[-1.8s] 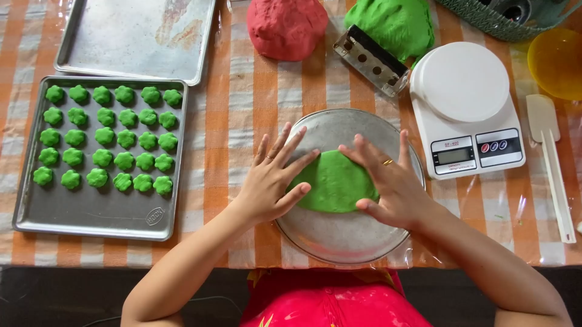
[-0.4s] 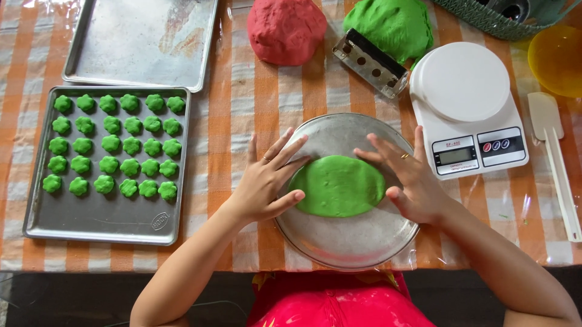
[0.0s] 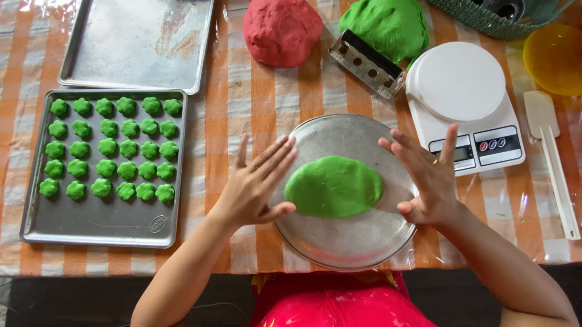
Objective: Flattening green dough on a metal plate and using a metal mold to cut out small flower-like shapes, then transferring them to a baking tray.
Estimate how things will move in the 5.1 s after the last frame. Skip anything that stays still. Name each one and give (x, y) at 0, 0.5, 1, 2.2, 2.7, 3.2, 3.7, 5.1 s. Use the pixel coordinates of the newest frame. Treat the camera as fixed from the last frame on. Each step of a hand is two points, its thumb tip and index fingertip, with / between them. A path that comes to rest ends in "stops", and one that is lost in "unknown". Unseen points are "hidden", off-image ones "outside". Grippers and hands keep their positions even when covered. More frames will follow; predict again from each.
left hand: (298, 212)/(299, 153) (318, 238)/(324, 173) (317, 242)/(324, 183) (313, 243)/(323, 186) (308, 244)/(316, 189) (307, 244)/(318, 187) (319, 250)/(329, 192) (299, 233)/(299, 160)
right hand: (396, 218)/(391, 142) (351, 238)/(347, 169) (357, 232)/(360, 157) (370, 211)/(384, 132) (354, 240)/(348, 180) (364, 261)/(359, 185) (387, 260)/(398, 192) (356, 278)/(344, 228)

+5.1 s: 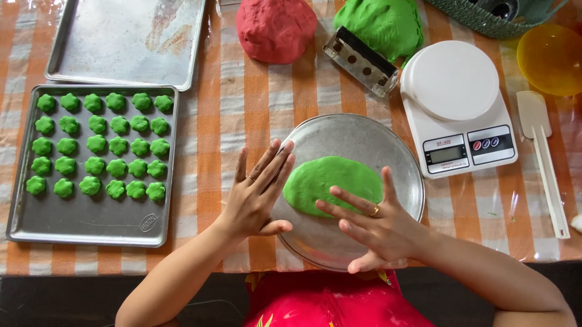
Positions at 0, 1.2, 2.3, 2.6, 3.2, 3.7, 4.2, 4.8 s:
metal mold with black handle: (362, 61) (362, 61) (362, 61) (360, 59) (340, 181) (326, 177) stops
left hand: (292, 232)/(292, 158) (310, 258)/(320, 215) (294, 241)/(282, 144) (298, 213)/(281, 140) (306, 196)/(306, 169) (288, 180)/(279, 180) (294, 181)/(278, 179) (283, 178)/(275, 182)
right hand: (349, 277)/(338, 227) (375, 243)/(377, 182) (374, 163)/(374, 104) (370, 67)/(382, 57) (366, 186)/(355, 165) (348, 184)/(344, 168) (347, 182)/(349, 171) (365, 180)/(361, 165)

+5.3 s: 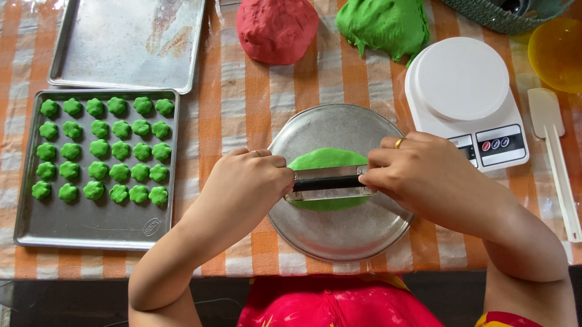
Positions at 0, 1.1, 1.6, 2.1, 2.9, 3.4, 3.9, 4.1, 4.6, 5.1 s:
metal mold with black handle: (328, 183) (288, 199) hidden hidden (318, 193) (362, 192) (367, 190) (352, 189) (334, 183) (337, 185)
left hand: (279, 187)/(278, 196) outside outside outside (21, 169)/(25, 127) (359, 188)/(361, 172) (394, 170)/(399, 135) (416, 164)/(411, 135) (394, 157)/(405, 119) (390, 154)/(396, 116)
right hand: (383, 174)/(382, 185) (266, 214)/(237, 138) (253, 206)/(233, 144) (243, 203)/(231, 151) (302, 183)/(286, 130) (361, 119)/(333, 105) (392, 143)/(389, 142) (408, 161)/(398, 157) (386, 169)/(394, 172) (380, 169)/(393, 177)

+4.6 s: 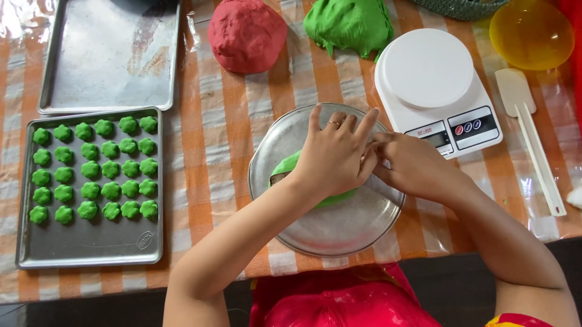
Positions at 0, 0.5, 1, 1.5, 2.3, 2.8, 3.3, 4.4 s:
left hand: (368, 150)/(374, 113) (365, 148)/(366, 111) (391, 166)/(388, 105) (284, 196)/(296, 182) (293, 189)/(295, 184) (287, 184)/(259, 122) (285, 183)/(266, 131) (276, 179)/(277, 182)
right hand: (363, 163)/(374, 165) (358, 164)/(373, 170) (364, 182)/(361, 168) (353, 185)/(340, 174) (350, 186)/(338, 175) (336, 179)/(334, 108) (337, 179)/(333, 116) (345, 177)/(340, 170)

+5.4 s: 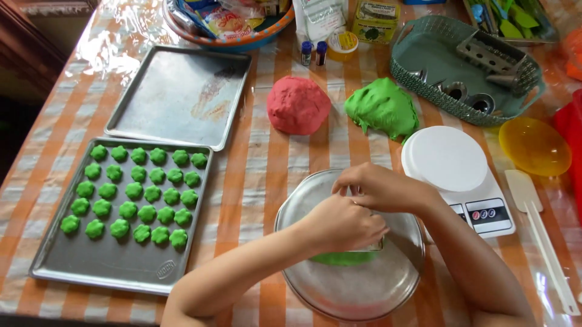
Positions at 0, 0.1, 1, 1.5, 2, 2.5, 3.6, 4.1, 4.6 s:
metal mold with black handle: (355, 243) (355, 244) (357, 243) (363, 244) (362, 244) (360, 245) (368, 245) (371, 241) (374, 238)
strip of green dough: hidden hidden hidden hidden (356, 204) (351, 208) (432, 173) (480, 143) (522, 118)
left hand: (381, 222)/(363, 229) (384, 225)/(365, 233) (378, 225)/(363, 236) (381, 228)/(368, 239) (382, 229)/(368, 238) (382, 232)/(365, 238) (384, 238)/(365, 237) (382, 233)/(363, 238) (377, 231)/(362, 235)
right hand: (348, 202)/(339, 198) (343, 202)/(337, 200) (340, 220)/(337, 212) (342, 219)/(335, 217) (351, 204)/(346, 206) (350, 217)/(343, 217) (433, 168)/(428, 155) unknown

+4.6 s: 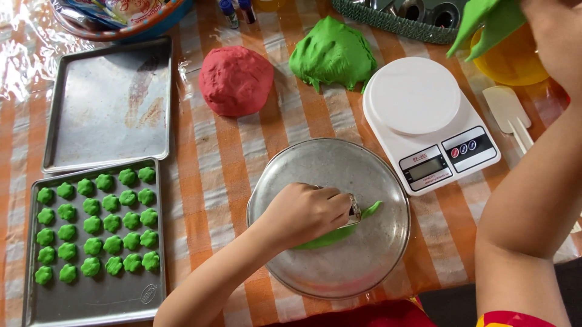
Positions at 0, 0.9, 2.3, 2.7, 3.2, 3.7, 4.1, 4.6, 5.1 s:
flattened green dough: (329, 238) (329, 238) (329, 238) (329, 238) (329, 238) (324, 239) (327, 238) (325, 244) (295, 262)
strip of green dough: (491, 20) (431, 69) (418, 93) stops
left hand: (344, 203)/(329, 212) (343, 202)/(328, 212) (343, 200)/(328, 210) (344, 200)/(327, 212) (359, 214)/(329, 211) stops
right hand: outside/(525, 9) (447, 61)/(431, 51) (435, 82)/(431, 77) (442, 86)/(431, 77) (380, 227)/(383, 198) (359, 248)/(361, 242) (351, 255)/(358, 237) (338, 262)/(349, 244) (290, 312)/(294, 305)

